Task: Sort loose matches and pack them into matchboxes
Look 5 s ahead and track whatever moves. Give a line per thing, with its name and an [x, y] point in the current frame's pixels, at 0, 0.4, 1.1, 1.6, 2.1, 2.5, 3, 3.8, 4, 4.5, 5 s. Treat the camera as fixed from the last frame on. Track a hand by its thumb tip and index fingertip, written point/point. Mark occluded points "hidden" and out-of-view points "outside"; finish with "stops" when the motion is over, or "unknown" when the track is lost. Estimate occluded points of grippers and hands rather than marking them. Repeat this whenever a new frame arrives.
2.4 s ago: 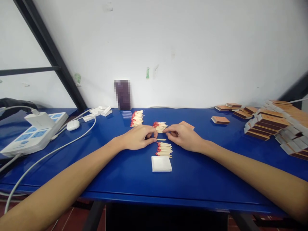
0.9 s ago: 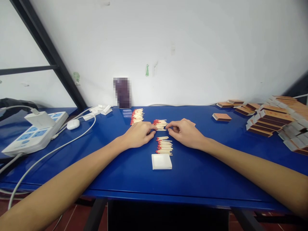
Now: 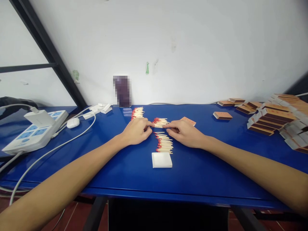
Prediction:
left hand: [149, 128]/[155, 128] [149, 129]/[155, 129] [149, 129]/[154, 128] [150, 130]/[154, 130] [151, 135]/[155, 136] [155, 134]/[157, 135] [151, 129]/[155, 127] [151, 129]/[155, 127] [152, 130]/[155, 128] [155, 130]/[155, 132] [157, 132]/[157, 134]
right hand: [169, 131]/[163, 133] [168, 131]/[162, 132] [169, 130]/[163, 132] [167, 131]/[163, 132] [170, 134]/[166, 137] [171, 136]/[165, 135] [173, 139]/[168, 135] [170, 131]/[163, 131] [171, 132]/[163, 131] [170, 132]/[163, 133] [167, 132]/[158, 132]

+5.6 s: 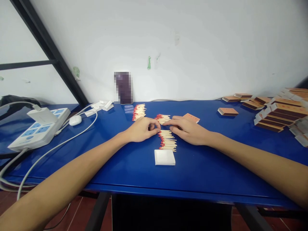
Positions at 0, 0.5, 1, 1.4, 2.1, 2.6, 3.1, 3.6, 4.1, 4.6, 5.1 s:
left hand: [160, 130]/[160, 132] [153, 124]/[159, 122] [155, 127]/[166, 126] [155, 126]/[163, 123] [154, 125]/[155, 124] [155, 124]/[155, 126] [157, 125]/[158, 127] [154, 125]/[161, 128] [155, 125]/[162, 124] [154, 126]/[160, 125] [155, 126]/[160, 126]
right hand: [171, 127]/[161, 126] [172, 126]/[164, 128] [172, 126]/[166, 128] [166, 125]/[167, 128] [170, 126]/[170, 129] [170, 125]/[171, 128] [168, 126]/[170, 129] [170, 124]/[169, 126] stops

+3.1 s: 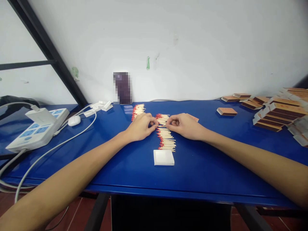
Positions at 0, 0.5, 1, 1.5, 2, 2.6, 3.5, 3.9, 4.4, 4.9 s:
bunch of red-tipped matches: [167, 139] [167, 139] [167, 139] [167, 139] [167, 139] [167, 139] [165, 138] [163, 131] [163, 131] [163, 134]
left hand: [157, 125]/[158, 127] [153, 126]/[160, 128] [154, 126]/[161, 124] [153, 126]/[160, 125] [154, 126]/[159, 126] [155, 127]/[160, 127] [160, 131]/[162, 129] [164, 140]/[162, 128] [162, 134]/[161, 133] [162, 137]/[160, 135]
right hand: [168, 126]/[169, 129] [170, 124]/[168, 126] [168, 124]/[169, 127] [167, 124]/[168, 127] [175, 128]/[169, 126] [170, 132]/[165, 127] [168, 149]/[161, 128] [164, 134]/[164, 129] [166, 135]/[161, 130] [165, 136]/[164, 136]

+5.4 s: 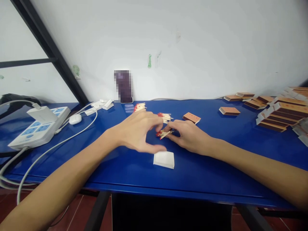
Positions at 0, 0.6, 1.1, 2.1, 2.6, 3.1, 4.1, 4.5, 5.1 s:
white matchbox tray: [164, 160] [165, 149] stops
bunch of red-tipped matches: [164, 133] [164, 132] [164, 132] [165, 131] [165, 144] stops
left hand: [165, 151]/[158, 135] [167, 139]/[164, 130] [166, 138]/[163, 133] [160, 133]/[159, 134] [165, 147]/[164, 148] [166, 150]/[164, 145] [155, 143]/[157, 144] [160, 145]/[160, 147] [162, 155]/[164, 144]
right hand: [167, 134]/[166, 136] [166, 134]/[166, 135] [167, 133]/[166, 135] [167, 133]/[167, 133] [168, 146]/[172, 148] [167, 146]/[170, 148] [172, 146]/[168, 146] [168, 148]/[166, 147] [172, 151]/[171, 148]

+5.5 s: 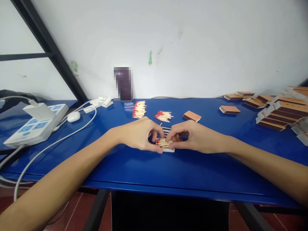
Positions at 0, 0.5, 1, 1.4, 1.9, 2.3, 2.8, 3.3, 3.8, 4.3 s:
left hand: [164, 155]/[164, 143] [163, 154]/[163, 143] [165, 154]/[163, 145] [167, 148]/[163, 146] [161, 148]/[164, 147] [163, 157]/[160, 147] [167, 160]/[161, 153] [158, 132]/[154, 132] [164, 133]/[159, 126] [164, 132]/[163, 133]
right hand: [170, 148]/[167, 146] [176, 150]/[168, 145] [170, 145]/[167, 144] [168, 141]/[170, 146] [169, 150]/[175, 148] [167, 148]/[173, 149] [168, 150]/[172, 149] [172, 139]/[175, 140] [167, 130]/[168, 130] [166, 132]/[166, 132]

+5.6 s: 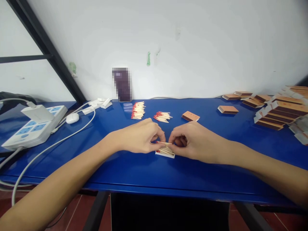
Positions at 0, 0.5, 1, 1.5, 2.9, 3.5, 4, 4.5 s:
white matchbox tray: [165, 151] [165, 151] [168, 148] [170, 149] [171, 150] [170, 150] [170, 150] [168, 144]
bunch of red-tipped matches: [166, 151] [166, 151] [167, 148] [169, 148] [171, 150] [170, 150] [169, 148] [168, 144]
left hand: [164, 146]/[160, 149] [159, 144]/[156, 142] [159, 141]/[158, 143] [164, 141]/[160, 144] [167, 144]/[163, 147] [166, 142]/[156, 144] [164, 159]/[156, 146] [162, 153]/[157, 141]
right hand: [168, 148]/[176, 152] [168, 149]/[174, 150] [173, 144]/[174, 147] [171, 141]/[168, 144] [178, 124]/[186, 131] [175, 147]/[173, 143] [169, 152]/[171, 146] [169, 133]/[172, 134]

